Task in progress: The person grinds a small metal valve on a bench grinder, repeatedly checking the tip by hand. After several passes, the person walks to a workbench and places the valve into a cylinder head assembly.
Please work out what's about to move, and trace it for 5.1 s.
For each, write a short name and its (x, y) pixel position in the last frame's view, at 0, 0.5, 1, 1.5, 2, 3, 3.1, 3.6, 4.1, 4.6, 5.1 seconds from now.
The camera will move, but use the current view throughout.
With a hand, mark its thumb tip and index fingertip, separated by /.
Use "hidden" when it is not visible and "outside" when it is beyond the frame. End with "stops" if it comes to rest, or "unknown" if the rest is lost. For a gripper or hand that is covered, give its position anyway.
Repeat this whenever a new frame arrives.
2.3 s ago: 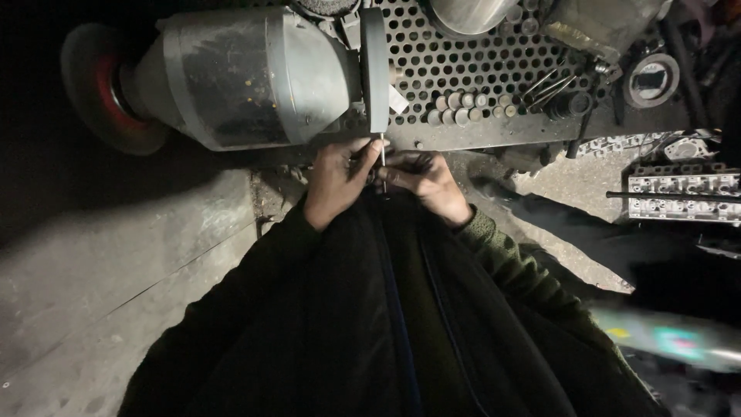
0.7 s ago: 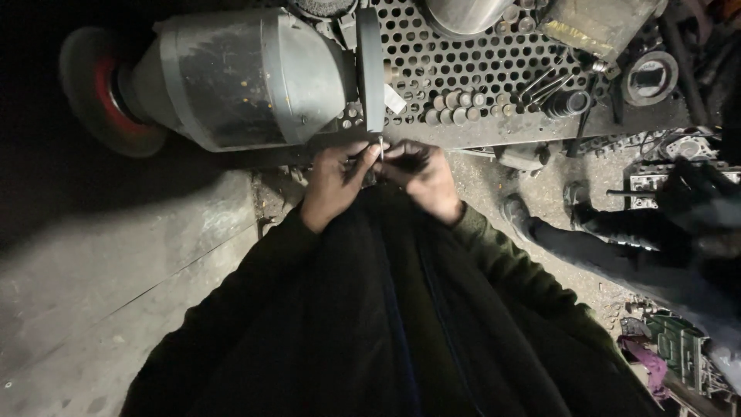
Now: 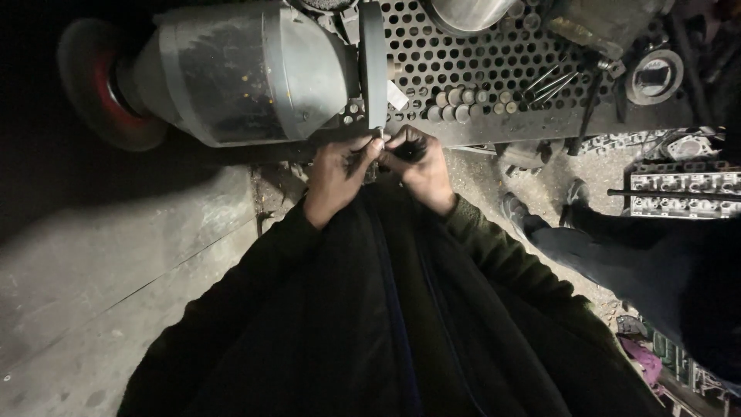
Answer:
small metal engine valve: (379, 151) (378, 149) (381, 152) (380, 149) (379, 149) (522, 110) hidden hidden hidden hidden hidden
small metal engine valve: (556, 90) (556, 90) (556, 90) (556, 90) (556, 90) hidden hidden (544, 98) (460, 172) (379, 189) (378, 178)
left hand: (379, 145)/(379, 139) (377, 148)/(377, 140) (380, 152)/(381, 147) (378, 152)/(380, 146) (377, 150)/(379, 141) (470, 167)/(459, 167) (483, 164)/(469, 164) (490, 153)/(476, 154) (428, 166)/(421, 163) (380, 164)/(388, 153) (380, 156)/(388, 152)
right hand: (386, 159)/(386, 151) (378, 156)/(376, 152) (385, 151)/(393, 150) (383, 155)/(390, 151) (387, 151)/(387, 150) (527, 102)/(532, 102) (523, 98)/(532, 95) (519, 97)/(521, 85) (448, 184)/(439, 179) (386, 199)/(377, 189) (403, 188)/(397, 181)

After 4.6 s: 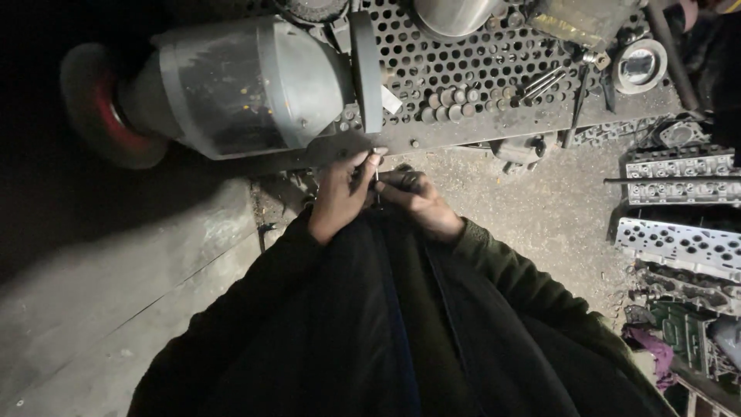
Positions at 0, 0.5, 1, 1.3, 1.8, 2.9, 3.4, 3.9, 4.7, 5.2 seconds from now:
small metal engine valve: (377, 182) (376, 173) (377, 170) (379, 168) stops
right hand: (384, 195)/(374, 187) (399, 184)/(393, 178) (407, 188)/(388, 172) (406, 188)/(387, 175) (403, 183)/(388, 166) (402, 182)/(384, 166) (401, 179)/(388, 164) (409, 182)/(390, 165) (401, 178)/(391, 169) (406, 179)/(385, 162)

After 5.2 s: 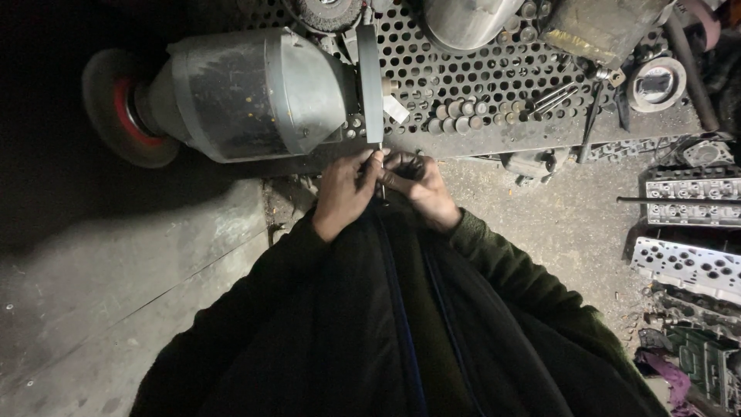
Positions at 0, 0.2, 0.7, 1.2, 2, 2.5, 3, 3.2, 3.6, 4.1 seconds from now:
right hand: (410, 190)/(391, 172) (410, 191)/(386, 170) (396, 190)/(386, 175) (397, 189)/(387, 173) (400, 187)/(386, 177) (405, 191)/(385, 176) (387, 187)/(382, 174) (380, 175)/(385, 168) stops

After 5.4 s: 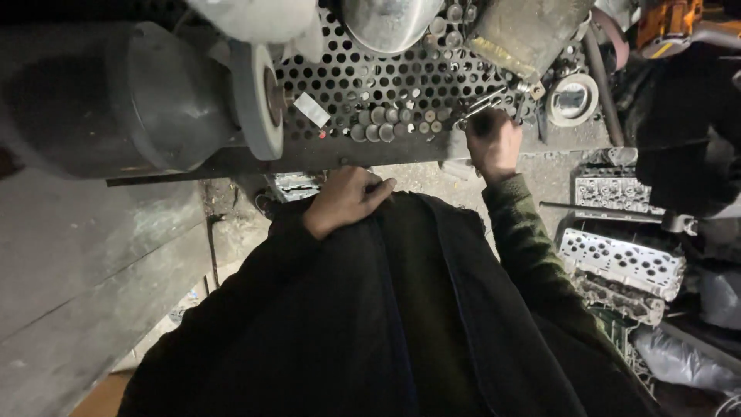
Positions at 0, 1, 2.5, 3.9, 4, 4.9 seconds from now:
small metal engine valve: (484, 108) (385, 203) (414, 226) (289, 202) (288, 200) (282, 202)
left hand: (394, 186)/(380, 196) (376, 186)/(375, 201) (436, 228)/(442, 221) (263, 201)/(268, 189) (262, 200)/(267, 190) (257, 194)/(269, 190)
right hand: (471, 119)/(484, 109) (399, 222)/(405, 206) (419, 247)/(410, 233) (282, 221)/(274, 216) (278, 217)/(270, 215) (265, 217)/(257, 212)

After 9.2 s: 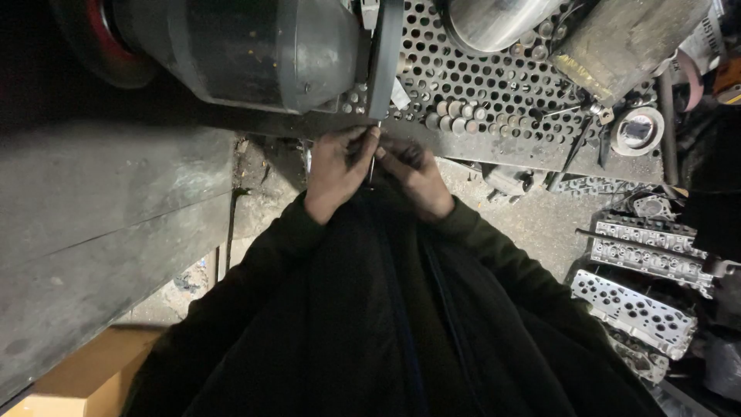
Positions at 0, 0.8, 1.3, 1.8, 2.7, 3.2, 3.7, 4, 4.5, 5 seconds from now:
small metal engine valve: (374, 156) (373, 158) (376, 163) (383, 146) (380, 144) (381, 143) (381, 144) (381, 142) (422, 183) (537, 151)
left hand: (377, 135)/(375, 137) (377, 136)/(378, 138) (377, 142)/(382, 141) (380, 143)/(384, 137) (377, 137)/(378, 136) (381, 142)/(384, 136) (381, 139)/(382, 136) (380, 141)/(380, 135) (402, 185)/(383, 189) (500, 204)/(499, 181)
right hand: (379, 153)/(367, 147) (378, 156)/(367, 148) (381, 175)/(373, 166) (379, 153)/(388, 144) (379, 151)/(378, 144) (378, 151)/(388, 146) (378, 150)/(385, 146) (380, 149)/(379, 147) (422, 183)/(415, 187) (534, 146)/(538, 143)

